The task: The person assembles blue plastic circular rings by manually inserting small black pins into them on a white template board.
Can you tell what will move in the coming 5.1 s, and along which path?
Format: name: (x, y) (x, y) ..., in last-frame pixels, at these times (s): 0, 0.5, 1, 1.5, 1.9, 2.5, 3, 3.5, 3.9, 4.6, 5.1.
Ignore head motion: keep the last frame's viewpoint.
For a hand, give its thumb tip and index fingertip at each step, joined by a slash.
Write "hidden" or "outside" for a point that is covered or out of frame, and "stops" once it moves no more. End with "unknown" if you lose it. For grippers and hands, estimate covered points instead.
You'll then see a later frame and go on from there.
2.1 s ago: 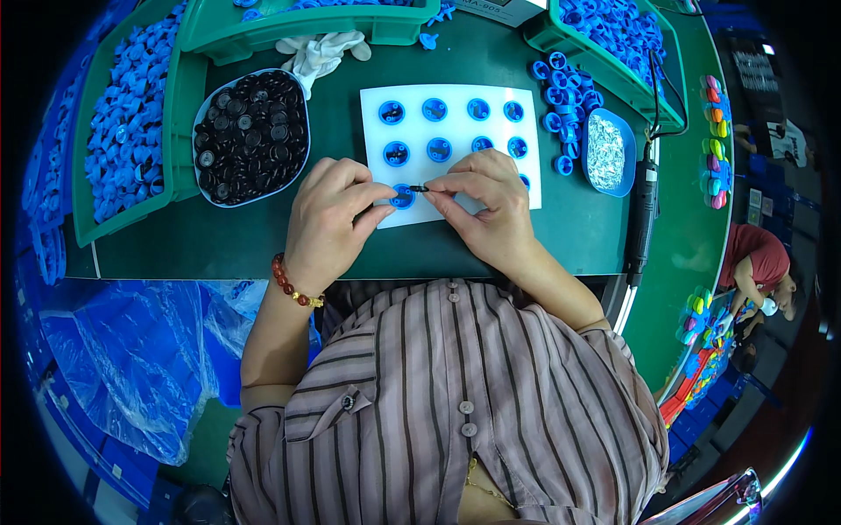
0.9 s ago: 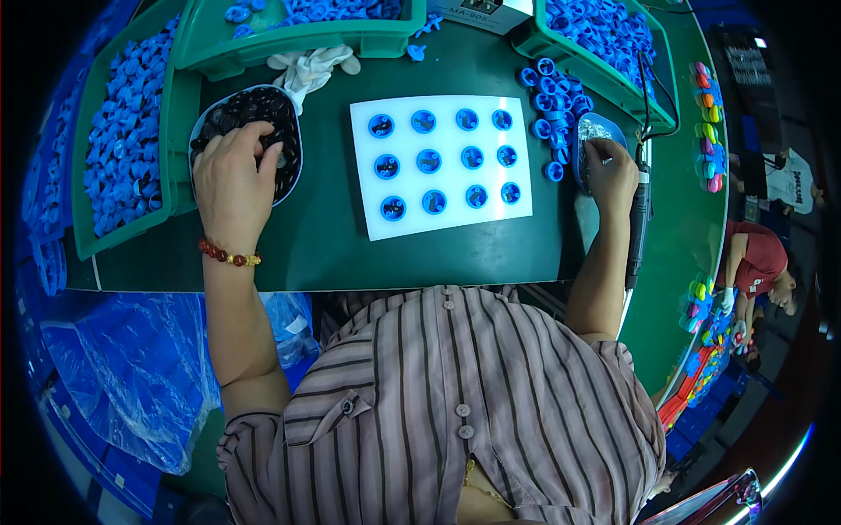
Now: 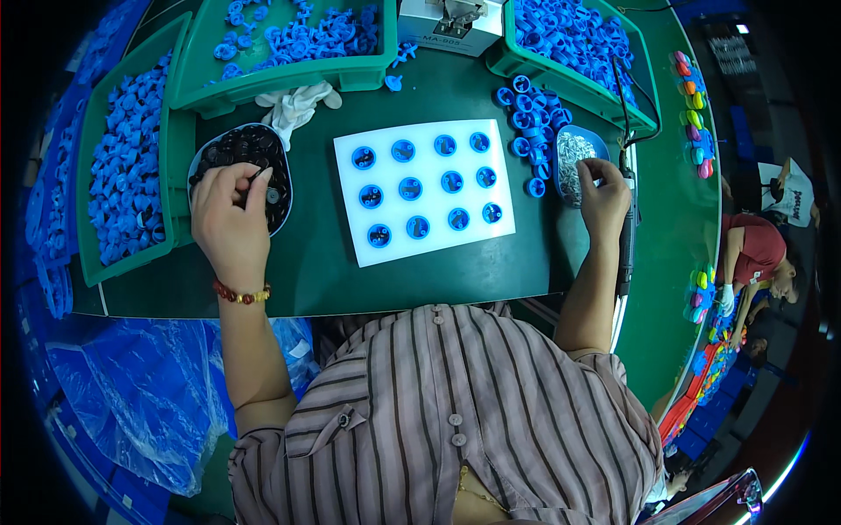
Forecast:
small black plastic wheel: (256, 175) (408, 216) (411, 216) (411, 218) (412, 218) (414, 221) (406, 223) (416, 239) (437, 221) (424, 240) (444, 224)
tiny metal axle pin: hidden (417, 224) (416, 223) (419, 226) (418, 226) (420, 228) (411, 229) (416, 241) (440, 222) (427, 240) (447, 224)
left hand: (265, 174)/(256, 166) (403, 228)/(398, 216) (405, 229)/(402, 219) (402, 232)/(397, 220) (408, 233)/(399, 221) (408, 233)/(400, 225) (399, 231)/(396, 221) (411, 253)/(408, 230) (399, 240)/(393, 208) (423, 253)/(424, 225) (410, 252)/(416, 230)
right hand: (576, 166)/(581, 165) (425, 229)/(429, 223) (421, 231)/(430, 226) (422, 233)/(430, 229) (422, 232)/(432, 232) (423, 234)/(433, 233) (424, 234)/(434, 222) (423, 246)/(429, 235) (444, 229)/(450, 221) (434, 246)/(439, 234) (454, 230)/(459, 223)

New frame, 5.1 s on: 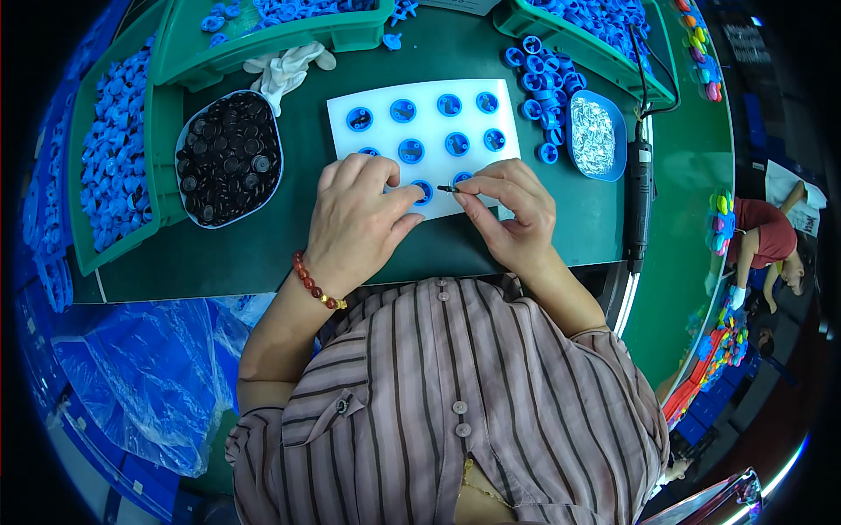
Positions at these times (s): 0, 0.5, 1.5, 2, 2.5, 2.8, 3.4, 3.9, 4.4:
small black plastic wheel: (447, 189) (428, 193) (409, 152) stops
small black plastic wheel: hidden hidden hidden hidden hidden hidden (393, 184) (376, 178) (359, 153)
tiny metal axle pin: (451, 189) (433, 193) hidden hidden hidden hidden hidden hidden hidden
left hand: (410, 220)/(416, 196) (415, 208)/(408, 194) (276, 149)/(268, 140) (234, 144)/(226, 139) (240, 127)/(226, 122) (261, 126)/(244, 125) (383, 194)/(386, 179) (374, 176)/(377, 170) (357, 157)/(357, 151)
right hand: (458, 196)/(464, 187) (445, 201)/(449, 193) (557, 132)/(561, 123) (539, 107)/(543, 107) (544, 106)/(551, 109) (548, 97)/(556, 107) (392, 167)/(406, 173) (408, 172)/(414, 167) (397, 171)/(415, 170)

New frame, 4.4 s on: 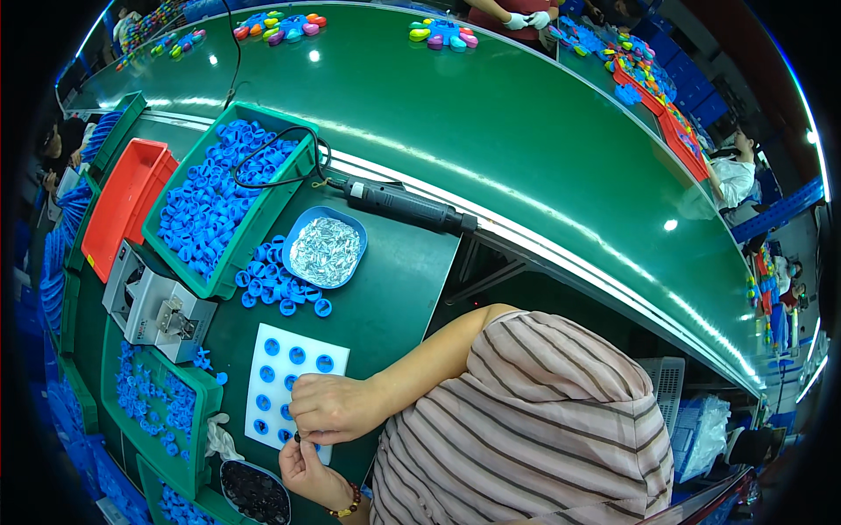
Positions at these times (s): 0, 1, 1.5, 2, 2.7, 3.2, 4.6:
small black plastic wheel: (298, 437) (291, 439) (294, 438) (311, 422) (297, 417) (283, 392) (282, 406)
tiny metal axle pin: hidden hidden hidden (314, 423) (299, 414) (285, 389) (283, 403)
left hand: (300, 440)/(297, 437) (288, 447)/(297, 443) (295, 445)/(289, 441) (319, 428)/(307, 422) (302, 433)/(283, 425) (299, 399)/(287, 399) (297, 411)/(274, 408)
right hand: (311, 439)/(314, 432) (308, 441)/(316, 434) (310, 442)/(311, 434) (316, 419)/(307, 415) (308, 410)/(295, 409) (292, 385)/(284, 384) (295, 400)/(283, 400)

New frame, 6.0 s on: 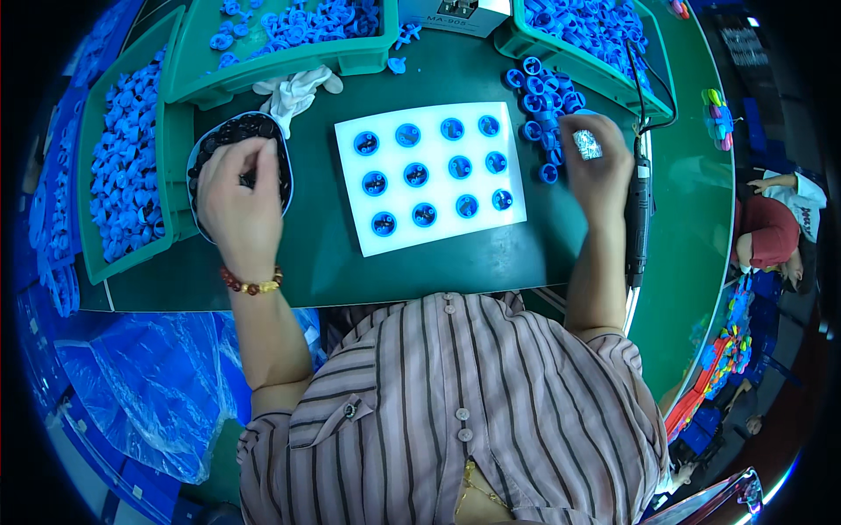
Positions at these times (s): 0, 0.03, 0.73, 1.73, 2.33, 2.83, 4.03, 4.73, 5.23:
small black plastic wheel: hidden hidden hidden hidden (245, 155) (430, 181) (439, 191) (433, 194) (445, 174)
left hand: (271, 149)/(263, 145) (269, 154)/(261, 146) (347, 467)/(348, 447) (270, 167)/(263, 144) (251, 159)/(244, 155) (421, 192)/(415, 187) (423, 196)/(426, 185) (431, 210)/(426, 182) (395, 177)/(394, 149)
right hand: (563, 129)/(567, 122) (576, 130)/(579, 124) (581, 132)/(585, 129) (580, 138)/(585, 137) (583, 138)/(587, 136) (459, 194)/(466, 191) (440, 201)/(438, 203) (441, 200)/(446, 190) (455, 180)/(461, 172)

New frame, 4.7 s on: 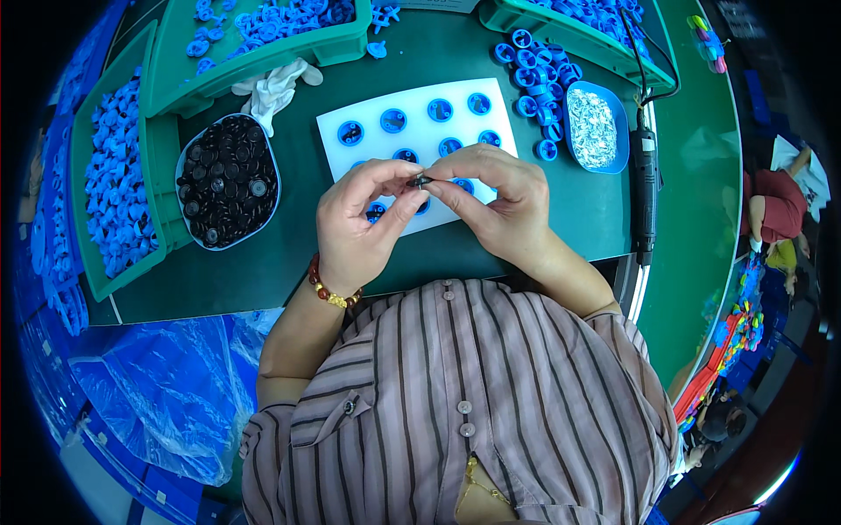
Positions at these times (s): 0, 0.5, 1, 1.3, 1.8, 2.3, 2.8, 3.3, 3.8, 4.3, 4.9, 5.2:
small black plastic wheel: (420, 181) (431, 159) (416, 114) (399, 119) (392, 125) stops
small black plastic wheel: hidden hidden hidden hidden hidden hidden hidden hidden (386, 153) (396, 166) hidden hidden
tiny metal axle pin: (420, 182) (435, 159) (420, 114) (404, 117) hidden hidden hidden hidden hidden hidden hidden hidden
left hand: (421, 197)/(413, 169) (381, 166)/(377, 138) (387, 136)/(386, 120) (359, 118)/(352, 107) (304, 113)/(295, 107) (247, 152)/(241, 134) (255, 141)/(240, 141) (273, 136)/(255, 137) (405, 174)/(397, 155) (395, 175)/(394, 167) (393, 153)/(380, 137) (383, 151)/(364, 132)
right hand: (429, 187)/(434, 176) (443, 165)/(448, 156) (429, 121)/(433, 112) (418, 122)/(417, 113) (473, 97)/(475, 89) (575, 131)/(575, 124) (559, 122)/(563, 123) (560, 121)/(564, 123) (433, 200)/(445, 197) (417, 199)/(431, 200) (414, 176)/(430, 186) (412, 183)/(421, 184)

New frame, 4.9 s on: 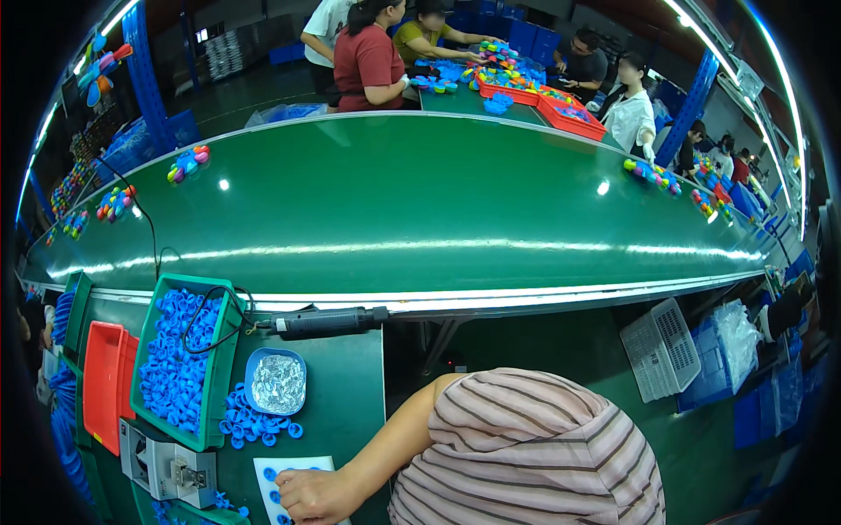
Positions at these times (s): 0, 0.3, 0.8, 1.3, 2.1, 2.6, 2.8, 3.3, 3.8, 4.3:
small black plastic wheel: hidden hidden hidden (302, 524) (311, 498) (310, 481) (310, 482) (317, 490) stops
left hand: (297, 524)/(295, 519) outside/(293, 524) (303, 523)/(298, 514) (305, 515)/(299, 508) outside (330, 497)/(318, 499) (333, 492)/(320, 495) (332, 497)/(311, 499) outside outside
right hand: (303, 524)/(309, 518) outside/(309, 521) (308, 521)/(306, 516) (310, 518)/(308, 513) (315, 490)/(306, 491) (315, 474)/(308, 474) (314, 475)/(308, 475) (320, 481)/(315, 482) (323, 481)/(316, 482) (300, 453)/(293, 454)

